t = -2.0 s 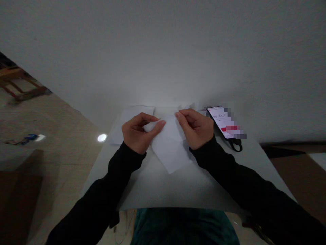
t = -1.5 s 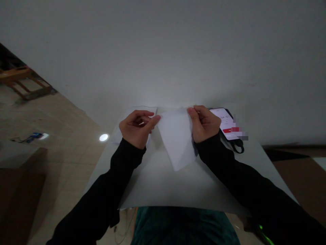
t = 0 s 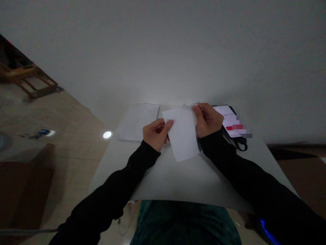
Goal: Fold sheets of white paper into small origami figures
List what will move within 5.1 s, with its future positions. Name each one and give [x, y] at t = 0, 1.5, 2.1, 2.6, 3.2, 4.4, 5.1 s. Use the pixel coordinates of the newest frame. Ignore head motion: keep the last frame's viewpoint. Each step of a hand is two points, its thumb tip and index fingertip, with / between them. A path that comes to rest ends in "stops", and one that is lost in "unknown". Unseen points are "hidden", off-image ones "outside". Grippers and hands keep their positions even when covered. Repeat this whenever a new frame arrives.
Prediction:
white folded paper: [182, 133] [181, 131] [184, 125] [189, 121] [186, 127] [190, 140] [192, 147]
left hand: [173, 121]/[172, 126] [171, 123]/[167, 134] [176, 128]/[165, 113] [177, 130]/[177, 131] [175, 125]/[170, 127] [184, 137]/[184, 130] [187, 141]/[188, 135]
right hand: [196, 107]/[193, 109] [191, 128]/[192, 130] [190, 139]/[187, 133] [193, 128]/[192, 127] [190, 132]/[191, 136] [193, 130]/[193, 132] [194, 130]/[195, 132]

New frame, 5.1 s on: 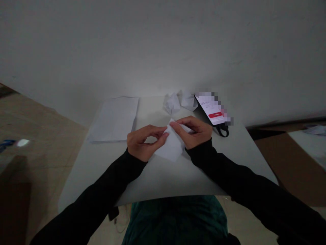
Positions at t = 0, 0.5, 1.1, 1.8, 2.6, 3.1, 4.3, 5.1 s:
white folded paper: [172, 142] [166, 130] [167, 131] [157, 123] [159, 130] [163, 151] [157, 153] [156, 146]
left hand: [167, 136]/[167, 130] [157, 126]/[154, 119] [159, 127]/[157, 121] [148, 121]/[144, 115] [152, 139]/[151, 124] [159, 159]/[158, 151] [146, 158]/[151, 156] [154, 159]/[152, 167]
right hand: [173, 124]/[175, 126] [173, 122]/[172, 118] [179, 116]/[180, 123] [160, 135]/[172, 151] [164, 136]/[175, 112] [158, 155]/[154, 142] [175, 168]/[170, 170] [167, 150]/[173, 154]

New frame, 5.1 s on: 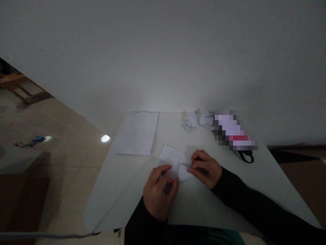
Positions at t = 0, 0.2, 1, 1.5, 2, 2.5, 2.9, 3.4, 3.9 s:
left hand: [175, 178]/[173, 186] [174, 176]/[173, 182] [172, 177]/[173, 172] [171, 179]/[179, 173] [167, 174]/[178, 173] [171, 176]/[178, 174] [171, 177]/[177, 174] [172, 181]/[175, 178] [172, 180]/[175, 172]
right hand: [188, 169]/[193, 174] [188, 166]/[193, 172] [182, 164]/[189, 170] stops

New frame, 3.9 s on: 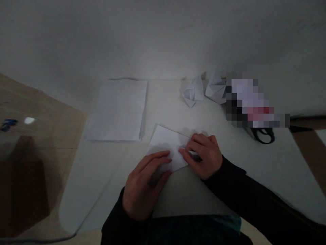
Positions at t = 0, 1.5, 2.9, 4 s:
white folded paper: [170, 144] [168, 145] [177, 158] [172, 161]
left hand: [168, 171]/[172, 162] [174, 182]/[180, 164] [171, 185]/[183, 175] [169, 197]/[183, 178]
right hand: [182, 149]/[188, 155] [180, 149]/[188, 155] [203, 171]/[199, 161] [199, 177]/[187, 181]

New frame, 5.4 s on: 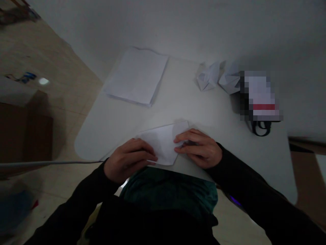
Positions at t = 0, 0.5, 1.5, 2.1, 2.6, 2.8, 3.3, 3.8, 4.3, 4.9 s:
white folded paper: [165, 143] [169, 140] [169, 140] [169, 138] [167, 137] [166, 137] [166, 139] [164, 142] [166, 138] [167, 137]
left hand: [153, 162]/[158, 162] [166, 149]/[160, 145] [165, 140]/[160, 136] [165, 139]/[160, 137] [161, 165]/[168, 161] [163, 171]/[171, 164] [160, 170]/[168, 160] [151, 144]/[152, 140] [165, 159]/[168, 158] [158, 152]/[166, 145]
right hand: [186, 149]/[176, 153] [184, 149]/[176, 153] [176, 155]/[168, 153] [180, 155]/[168, 150] [177, 155]/[167, 148] [176, 155]/[167, 149] [176, 156]/[166, 150] [177, 155]/[166, 149] [181, 149]/[165, 149] [179, 150]/[165, 150]

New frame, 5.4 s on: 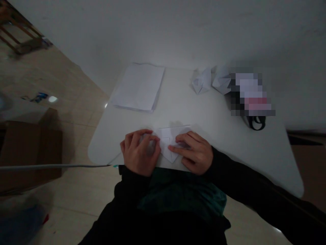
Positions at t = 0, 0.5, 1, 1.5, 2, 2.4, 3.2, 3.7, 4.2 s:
white folded paper: [168, 141] [168, 137] [172, 130] [173, 130] [174, 128] [172, 124] [173, 133] [171, 149] [177, 175]
left hand: [158, 143]/[157, 140] [162, 138]/[158, 126] [168, 130]/[165, 119] [168, 130]/[170, 120] [174, 143]/[175, 130] [176, 141]/[177, 127] [167, 146]/[162, 130] [165, 173]/[159, 150] [160, 174]/[170, 168]
right hand: [180, 151]/[169, 148] [169, 145]/[174, 122] [174, 134]/[180, 122] [175, 133]/[178, 119] [180, 129]/[176, 129] [179, 136]/[174, 133] [197, 132]/[186, 128] [179, 176]/[188, 147] [196, 178]/[187, 175]

